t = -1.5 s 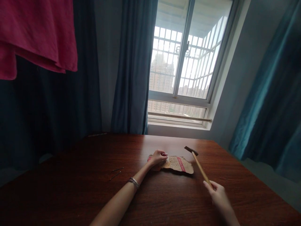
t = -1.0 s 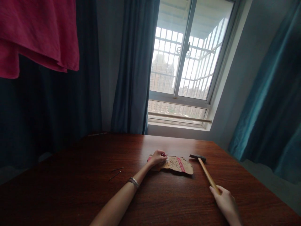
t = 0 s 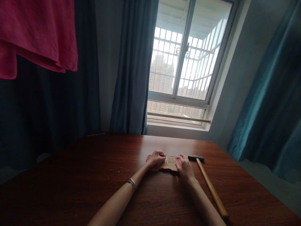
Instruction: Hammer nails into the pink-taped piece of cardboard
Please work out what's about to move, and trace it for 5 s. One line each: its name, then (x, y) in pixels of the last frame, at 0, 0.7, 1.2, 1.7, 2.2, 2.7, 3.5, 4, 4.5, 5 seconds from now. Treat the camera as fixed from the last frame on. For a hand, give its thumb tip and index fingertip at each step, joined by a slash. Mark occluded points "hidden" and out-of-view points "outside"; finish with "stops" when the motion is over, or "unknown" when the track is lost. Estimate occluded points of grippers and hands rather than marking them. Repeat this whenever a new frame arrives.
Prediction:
thin metal nail: (113, 176) (113, 176) (113, 176) (116, 174) (119, 172) (125, 169) (158, 169) (171, 153) (168, 156) (168, 158)
left hand: (166, 158)/(165, 159) (158, 137)/(159, 137) (121, 162)/(119, 164) (118, 169)/(117, 170) (118, 172)/(116, 176) (122, 171)/(123, 173) (154, 173)/(156, 173) (155, 153)/(156, 150) (158, 145)/(161, 147) (166, 151)/(165, 151)
right hand: (179, 163)/(177, 159) (174, 162)/(173, 161) (174, 162)/(173, 162) (174, 162)/(173, 162) (174, 162)/(173, 162) (175, 162)/(173, 161) (158, 165)/(156, 168) (170, 153)/(169, 153) (169, 155)/(167, 156) (169, 156)/(167, 157)

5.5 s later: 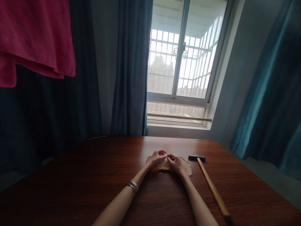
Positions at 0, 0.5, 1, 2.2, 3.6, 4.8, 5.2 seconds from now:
wooden-handled hammer: (208, 179) (208, 179) (208, 179) (201, 173) (181, 172) stops
right hand: (168, 157)/(166, 158) (168, 159)/(167, 160) (168, 159)/(166, 160) (195, 163)/(195, 166) (178, 162)/(177, 163) (178, 162)/(177, 165) (178, 162)/(178, 167)

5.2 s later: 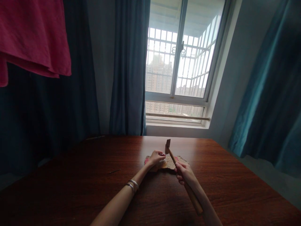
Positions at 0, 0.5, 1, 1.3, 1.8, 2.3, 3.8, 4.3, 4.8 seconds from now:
wooden-handled hammer: (180, 171) (180, 171) (180, 171) (180, 171) (179, 170) (196, 171) (200, 176) (201, 179) (201, 179)
left hand: (166, 157)/(166, 157) (166, 157)/(166, 157) (166, 157)/(166, 157) (166, 157)/(165, 157) (166, 158)/(166, 157) (153, 154)/(153, 153) (151, 153)/(147, 154) (123, 160)/(121, 159) (117, 172)/(117, 175)
right hand: (176, 162)/(176, 166) (176, 162)/(177, 167) (176, 162)/(176, 166) (175, 162)/(175, 166) (176, 161)/(175, 165) (192, 165)/(191, 164) (196, 169)/(199, 164) (188, 166)/(185, 164) (184, 168)/(181, 167)

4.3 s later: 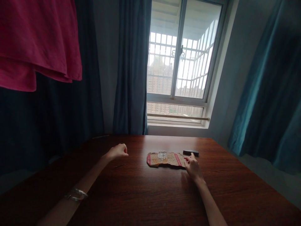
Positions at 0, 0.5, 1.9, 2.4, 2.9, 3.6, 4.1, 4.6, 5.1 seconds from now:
thin metal nail: (116, 168) (123, 165) (154, 164) (161, 173) (164, 169) (169, 151) (167, 154) stops
left hand: (128, 155)/(126, 154) (123, 166)/(122, 168) (147, 167)/(149, 169) (159, 177)/(160, 174) (158, 173)/(163, 171) (158, 145)/(159, 144) (160, 144)/(164, 146) (167, 153)/(167, 151) (167, 153)/(167, 153)
right hand: (186, 161)/(184, 159) (182, 163)/(180, 162) (165, 167)/(163, 167) (163, 172)/(162, 174) (164, 166)/(164, 169) (169, 150)/(169, 150) (169, 152)/(167, 152) (168, 154)/(167, 155) (168, 155)/(167, 156)

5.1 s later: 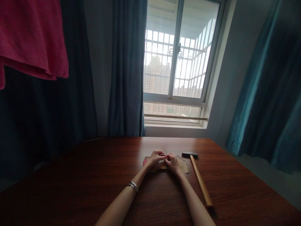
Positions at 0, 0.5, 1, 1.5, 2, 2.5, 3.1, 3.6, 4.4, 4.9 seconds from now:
wooden-handled hammer: (198, 176) (198, 176) (199, 176) (189, 165) (181, 168) stops
right hand: (167, 159)/(165, 160) (184, 160)/(185, 157) (198, 174)/(200, 176) (187, 163)/(187, 165) (182, 166)/(179, 169) (183, 167)/(183, 173) stops

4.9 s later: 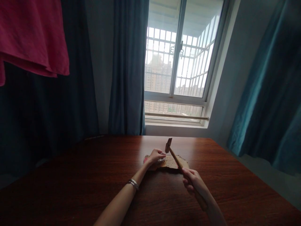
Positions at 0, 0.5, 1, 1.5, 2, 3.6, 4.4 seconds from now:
wooden-handled hammer: (182, 169) (181, 168) (180, 169) (181, 169) (179, 170) (174, 171) (173, 171)
right hand: (183, 168)/(183, 174) (182, 168)/(182, 174) (181, 168)/(182, 174) (181, 168)/(181, 173) (180, 168)/(180, 174) (175, 170)/(174, 175) (174, 170)/(175, 177)

